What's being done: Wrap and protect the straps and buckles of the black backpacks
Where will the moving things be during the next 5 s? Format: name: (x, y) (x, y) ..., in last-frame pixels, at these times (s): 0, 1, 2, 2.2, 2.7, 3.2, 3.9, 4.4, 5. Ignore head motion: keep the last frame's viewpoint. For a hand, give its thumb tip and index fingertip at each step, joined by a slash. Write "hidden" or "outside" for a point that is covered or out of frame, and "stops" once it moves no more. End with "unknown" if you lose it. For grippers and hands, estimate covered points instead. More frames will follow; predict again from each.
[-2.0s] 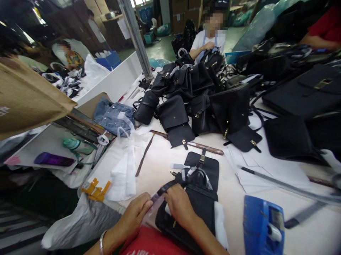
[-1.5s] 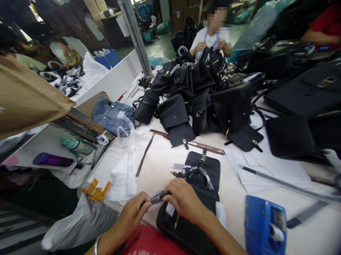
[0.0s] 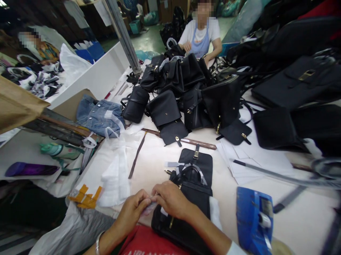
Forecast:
black backpack with gold zipper: (185, 200) (188, 200) (191, 201) (192, 201) (194, 199) stops
translucent protective strap sleeve: (149, 205) (161, 194) (172, 186) (173, 184) (178, 179) (172, 185) (166, 193) stops
left hand: (150, 198)/(148, 206) (159, 188)/(157, 195) (170, 181)/(170, 186) (173, 179)/(172, 184) (177, 174)/(176, 179) (181, 170)/(180, 175) (182, 171)/(180, 174) (184, 172)/(182, 174) (186, 170)/(185, 172)
right hand: (156, 199)/(154, 195) (167, 193)/(168, 191) (180, 183)/(179, 182) (183, 179)/(183, 180) (199, 176)/(193, 171) (194, 177)/(193, 175) (194, 179)/(194, 178) (196, 177)/(194, 175) (196, 175)/(192, 168)

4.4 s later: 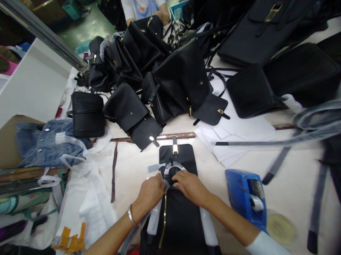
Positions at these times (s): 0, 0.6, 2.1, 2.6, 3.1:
black backpack with gold zipper: (178, 209) (179, 207) (179, 213) (178, 204) (172, 218)
translucent protective strap sleeve: (141, 222) (140, 223) (143, 222) (151, 209) (140, 225)
left hand: (161, 181)/(161, 183) (164, 177)/(164, 179) (177, 177)/(176, 184) (180, 174)/(179, 181) (171, 178)/(169, 191)
right hand: (175, 183)/(173, 181) (176, 179)/(170, 171) (183, 182)/(179, 181) (153, 206)/(154, 198) (157, 214)/(155, 208)

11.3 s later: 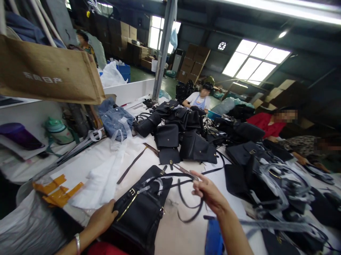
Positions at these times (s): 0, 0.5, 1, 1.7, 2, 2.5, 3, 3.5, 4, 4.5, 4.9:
black backpack with gold zipper: (141, 211) (145, 214) (148, 226) (150, 212) (157, 212) (162, 211) (159, 214) (159, 205) (166, 211) (166, 204) (166, 208)
right hand: (195, 184)/(191, 172) (240, 167)/(231, 155) (137, 211)/(137, 206) (149, 238)/(147, 230) (159, 235)/(156, 229) (162, 225)/(162, 219) (151, 232)/(153, 221) (140, 174)/(140, 178) (138, 188)/(139, 192) (145, 192)/(144, 194) (126, 188)/(123, 186)

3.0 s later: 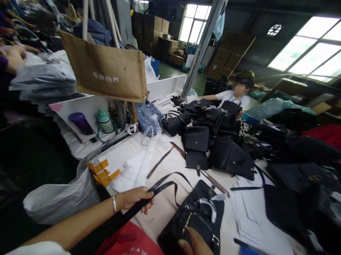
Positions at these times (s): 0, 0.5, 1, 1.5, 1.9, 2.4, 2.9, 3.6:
black backpack with gold zipper: (193, 225) (192, 213) (196, 219) (196, 213) (195, 218) stops
translucent protective strap sleeve: hidden hidden hidden hidden (146, 160) (145, 162) (149, 179) (161, 185)
left hand: (155, 191)/(155, 203) (154, 212)/(151, 217) (166, 195)/(161, 203) (147, 199)/(145, 203) (141, 188)/(147, 178) (142, 188)/(148, 179) (142, 186)/(147, 176) (153, 186)/(159, 186)
right hand: (183, 240)/(184, 228) (173, 177)/(171, 179) (167, 188)/(168, 191) (174, 194)/(172, 195) (157, 186)/(154, 182) (151, 179)/(151, 181) (152, 184)/(152, 187) (152, 199)/(150, 200)

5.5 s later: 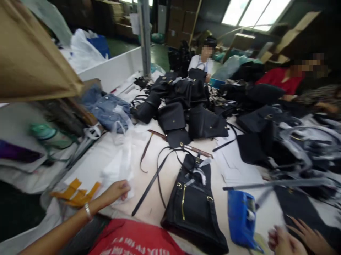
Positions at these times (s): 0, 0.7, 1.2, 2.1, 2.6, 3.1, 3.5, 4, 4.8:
black backpack with gold zipper: (192, 205) (192, 205) (192, 205) (173, 188) (173, 188) (175, 188) (175, 187) (176, 184) (179, 186)
translucent protective strap sleeve: (127, 170) (118, 175) (119, 176) (122, 185) (124, 186) (126, 190) (128, 189) (132, 182) (145, 173)
left hand: (132, 188)/(127, 193) (126, 202)/(128, 197) (128, 192)/(127, 195) (127, 189)/(130, 190) (128, 189)/(131, 188) (130, 186)/(130, 188) (131, 183)/(128, 186) (136, 179)/(132, 183) (148, 167)/(146, 169)

